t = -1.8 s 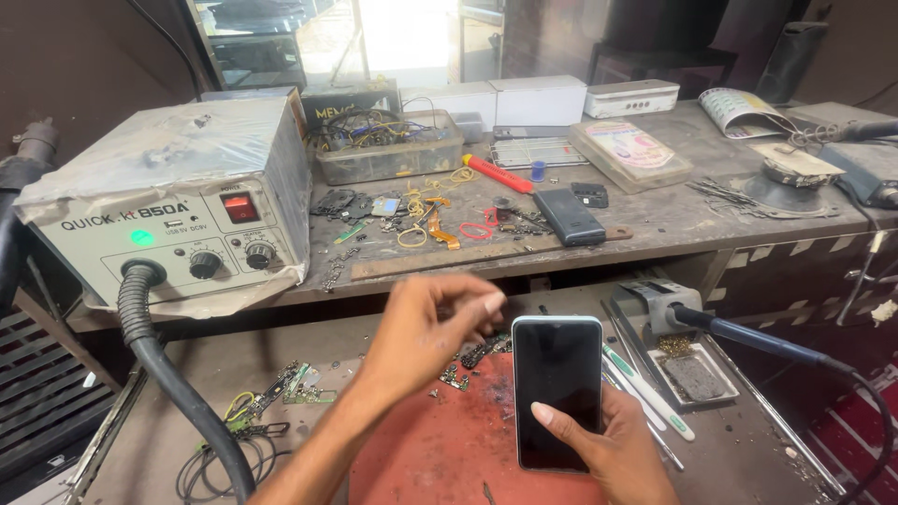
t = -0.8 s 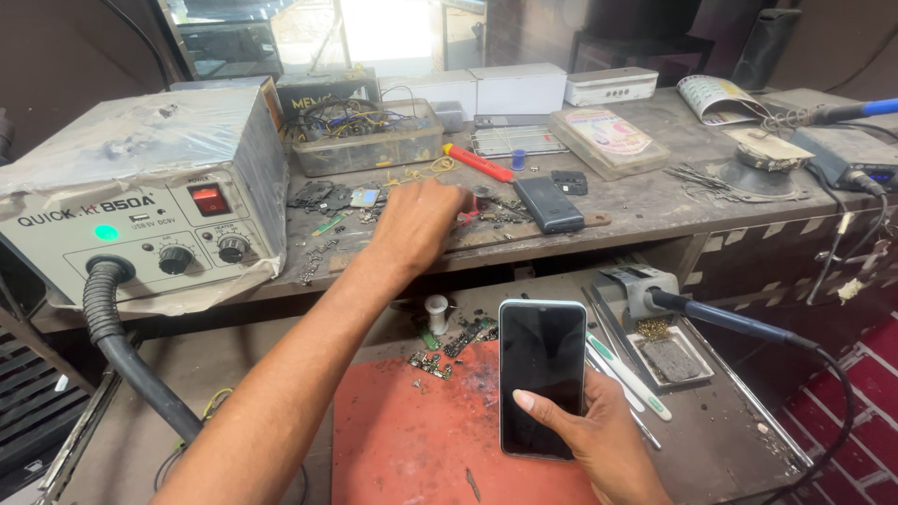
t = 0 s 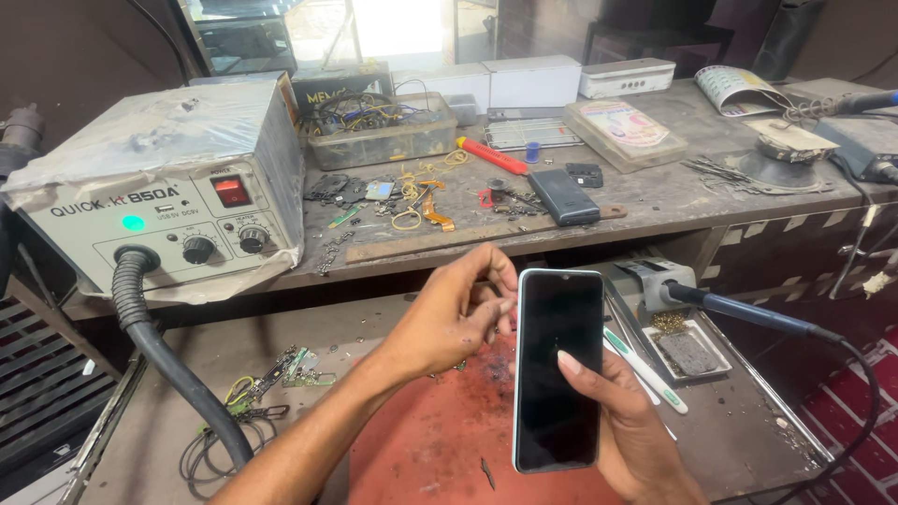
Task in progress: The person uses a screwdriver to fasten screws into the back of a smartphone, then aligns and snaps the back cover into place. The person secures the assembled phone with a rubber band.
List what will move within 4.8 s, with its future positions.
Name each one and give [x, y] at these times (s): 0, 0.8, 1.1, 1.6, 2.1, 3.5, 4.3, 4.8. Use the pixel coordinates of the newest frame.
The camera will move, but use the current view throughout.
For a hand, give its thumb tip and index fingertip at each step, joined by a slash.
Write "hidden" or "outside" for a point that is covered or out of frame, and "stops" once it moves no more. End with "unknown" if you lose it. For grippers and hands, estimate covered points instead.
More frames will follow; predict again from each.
smartphone with light blue back: [560, 370] [568, 374] [542, 386] [544, 399] [531, 438] [531, 403] [525, 383] [538, 364]
red rubber band: hidden hidden hidden [478, 369] [468, 348] [438, 340] [460, 389] [472, 318]
left hand: [513, 305]/[514, 292] [466, 336]/[486, 332] [492, 351]/[502, 327] [457, 364]/[465, 377] [459, 352]/[488, 347] [406, 345]/[379, 281] [504, 441]/[507, 386] [377, 342]/[445, 304]
right hand: [568, 361]/[544, 341] [580, 362]/[555, 350] [550, 373]/[524, 364] [549, 377]/[525, 364] [514, 432]/[500, 428] [529, 417]/[523, 366] [516, 423]/[509, 386] [534, 366]/[531, 337]

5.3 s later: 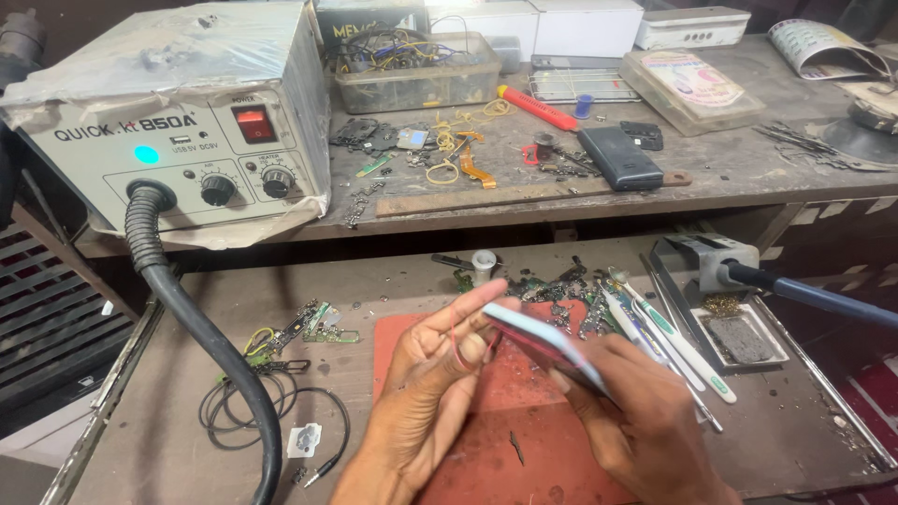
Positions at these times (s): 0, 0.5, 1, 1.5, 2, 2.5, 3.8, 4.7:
smartphone with light blue back: [547, 351] [518, 370] [535, 362] [539, 350] [545, 355] [547, 357] [564, 346] [586, 311]
red rubber band: [494, 328] [506, 361] [513, 335] [548, 314] [552, 323] [553, 332] [575, 317] [653, 322]
left hand: [484, 345]/[501, 284] [523, 394]/[515, 362] [491, 357]/[506, 316] [500, 321]/[500, 289] [496, 324]/[506, 305] [496, 331]/[510, 321] [451, 222]/[450, 204] [449, 196]/[457, 199]
right hand: [559, 376]/[561, 351] [554, 402]/[519, 344] [545, 387]/[532, 325] [553, 335]/[553, 281] [623, 320]/[572, 297] [614, 328]/[580, 306] [562, 363]/[575, 332] [626, 356]/[599, 318]

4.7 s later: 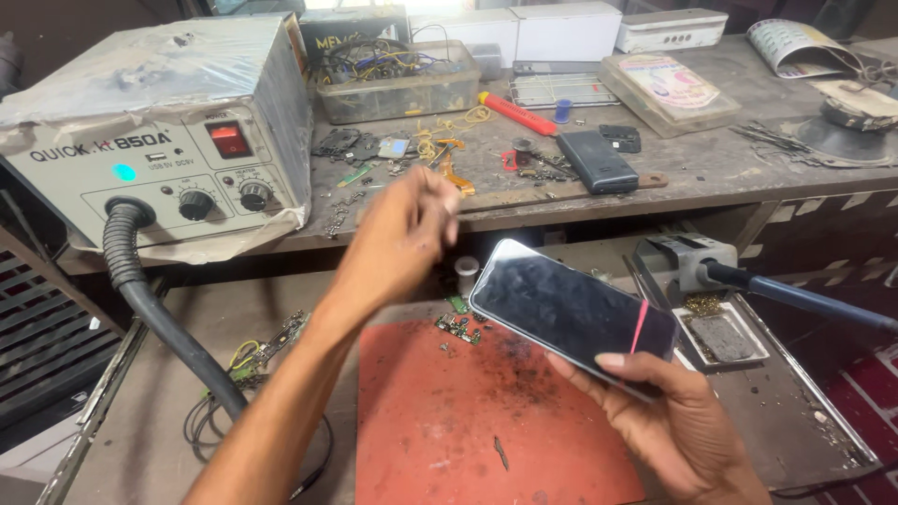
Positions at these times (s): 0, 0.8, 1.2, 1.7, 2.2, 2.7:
smartphone with light blue back: [572, 317] [530, 422] [527, 396] [553, 363] [588, 336] [548, 372]
red rubber band: [638, 327] [566, 477] [559, 453] [574, 425] [590, 403] hidden
yellow rubber band: hidden hidden hidden [515, 286] [490, 266] [462, 342]
left hand: [435, 205]/[444, 208] [525, 307]/[518, 303] [506, 291]/[495, 282] [465, 291]/[460, 282] [396, 308]/[425, 229] [495, 393]/[490, 281]
right hand: [612, 361]/[586, 323] [531, 409]/[541, 309] [524, 380]/[517, 318] [556, 339]/[558, 286] [607, 327]/[615, 275] [571, 402]/[552, 333]

